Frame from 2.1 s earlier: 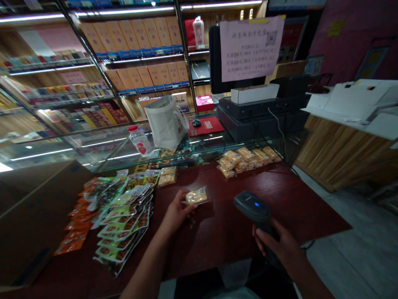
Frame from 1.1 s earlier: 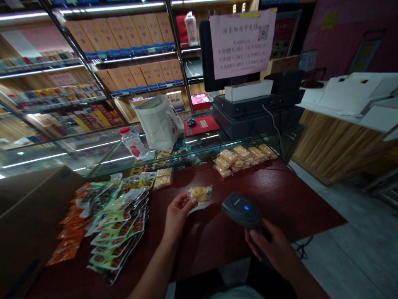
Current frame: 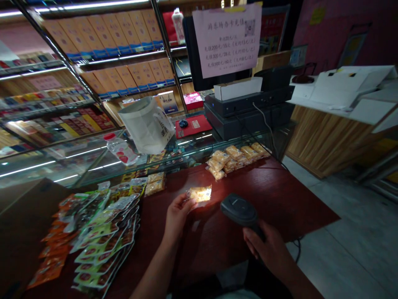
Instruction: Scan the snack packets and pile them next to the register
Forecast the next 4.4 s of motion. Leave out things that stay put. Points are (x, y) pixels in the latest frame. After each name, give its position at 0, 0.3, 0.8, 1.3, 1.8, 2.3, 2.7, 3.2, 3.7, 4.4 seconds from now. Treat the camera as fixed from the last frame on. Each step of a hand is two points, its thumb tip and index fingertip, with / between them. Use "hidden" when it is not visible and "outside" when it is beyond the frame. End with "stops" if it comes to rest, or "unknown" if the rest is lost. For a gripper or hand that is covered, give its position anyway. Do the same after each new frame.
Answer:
black handheld barcode scanner: (243, 215) (248, 210) (261, 209) (269, 211) (269, 210) (252, 214) (246, 215) (231, 215) (220, 216) (223, 214)
small yellow cracker packet: (200, 194) (207, 183) (239, 142) hidden hidden hidden hidden hidden hidden hidden
small yellow cracker packet: (154, 187) (154, 187) (154, 187) (154, 187) (165, 191) (175, 196) (183, 198) (184, 197) (187, 197) (188, 195)
left hand: (196, 200)/(192, 195) (203, 185)/(199, 182) (238, 137)/(235, 140) (247, 135)/(243, 139) (168, 185)/(171, 180) (172, 200)/(172, 190) (185, 207)/(180, 198) (179, 201)/(181, 193) (183, 204)/(179, 195) (184, 203)/(180, 194)
right hand: (243, 227)/(247, 239) (251, 220)/(250, 232) (264, 217)/(258, 227) (272, 220)/(265, 233) (271, 218)/(264, 224) (252, 224)/(250, 233) (243, 227)/(245, 234) (228, 227)/(231, 234) (217, 227)/(222, 236) (222, 225)/(225, 236)

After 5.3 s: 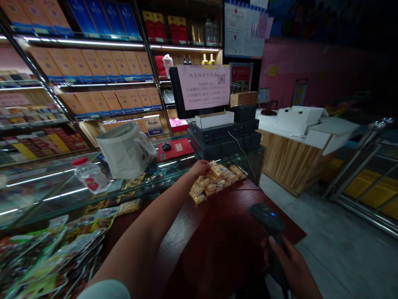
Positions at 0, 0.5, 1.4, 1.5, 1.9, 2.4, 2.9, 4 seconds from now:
black handheld barcode scanner: (271, 226) (263, 230) (231, 235) (226, 237) (206, 242) (187, 242) (183, 248) (219, 239)
small yellow cracker packet: (129, 207) (129, 207) (157, 227) (159, 226) (157, 225) (160, 225) (163, 226) (198, 180)
left hand: (216, 164)/(212, 168) (175, 192)/(177, 187) (155, 238)/(155, 228) (159, 237)/(156, 224) (147, 231)/(153, 221) (151, 233)/(151, 223) (155, 233)/(155, 224) (192, 173)/(192, 175)
right hand: (269, 237)/(262, 243) (261, 245)/(256, 250) (230, 252)/(229, 260) (224, 253)/(224, 261) (204, 253)/(207, 268) (187, 252)/(190, 269) (183, 260)/(189, 274) (222, 248)/(219, 265)

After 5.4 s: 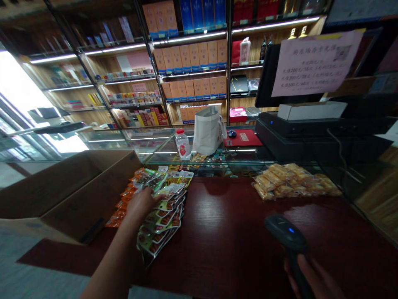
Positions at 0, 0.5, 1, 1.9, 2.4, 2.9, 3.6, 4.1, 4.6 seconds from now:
black handheld barcode scanner: hidden hidden (291, 244) (267, 238) (283, 252) outside outside outside outside
light green snack pouch: hidden hidden (216, 199) (230, 212) (234, 213) (311, 226) (349, 211) (347, 218) (347, 218)
light green snack pouch: hidden hidden hidden (205, 198) (205, 198) (205, 198) (205, 198) (205, 198) (237, 206)
left hand: (162, 194)/(153, 196) (159, 189)/(157, 191) (204, 203)/(195, 202) (226, 228)/(222, 227) (228, 230)/(223, 226) (302, 236)/(298, 229) (358, 219)/(349, 221) (249, 211)/(245, 196) (232, 208)/(223, 195)

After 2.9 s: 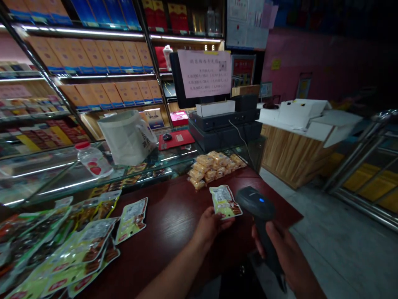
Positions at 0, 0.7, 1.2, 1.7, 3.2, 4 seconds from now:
black handheld barcode scanner: (259, 211) (320, 207) (295, 209) (273, 211) (207, 224) (220, 223)
light green snack pouch: (225, 202) (250, 179) (246, 185) stops
light green snack pouch: (132, 219) (132, 219) (132, 219) (172, 214) (172, 203) (177, 201)
left hand: (223, 214)/(221, 209) (255, 182)/(254, 186) (182, 213)/(177, 200) (166, 218)/(158, 208) (177, 218)/(181, 219) (182, 217)/(185, 218)
right hand: (265, 220)/(255, 235) (329, 215)/(306, 213) unknown

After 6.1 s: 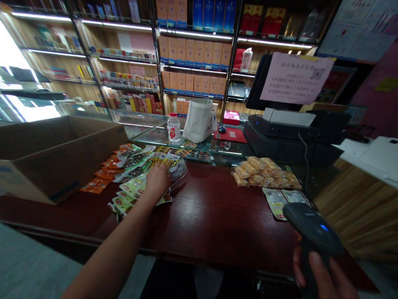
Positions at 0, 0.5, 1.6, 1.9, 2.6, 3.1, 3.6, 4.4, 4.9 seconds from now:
black handheld barcode scanner: hidden (294, 223) (231, 185) (231, 185) (231, 186) (230, 184) (239, 176) outside outside
light green snack pouch: (175, 172) (203, 175) (200, 169) (200, 169) (200, 169) (200, 169) (203, 167) (261, 187) (303, 201)
left hand: (169, 175)/(168, 167) (204, 180)/(203, 175) (196, 178)/(197, 180) (197, 178)/(197, 179) (196, 178)/(196, 179) (196, 178)/(196, 179) (201, 177)/(200, 180) unknown

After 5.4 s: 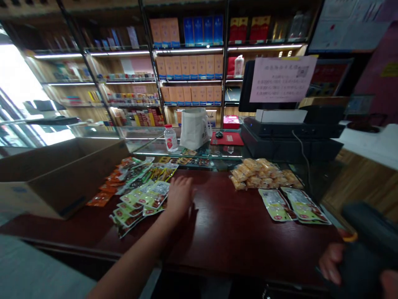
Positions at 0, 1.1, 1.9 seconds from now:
light green snack pouch: (155, 195) (206, 188) (207, 184)
left hand: (196, 192)/(194, 182) (209, 188)/(204, 177) (205, 186)/(199, 183)

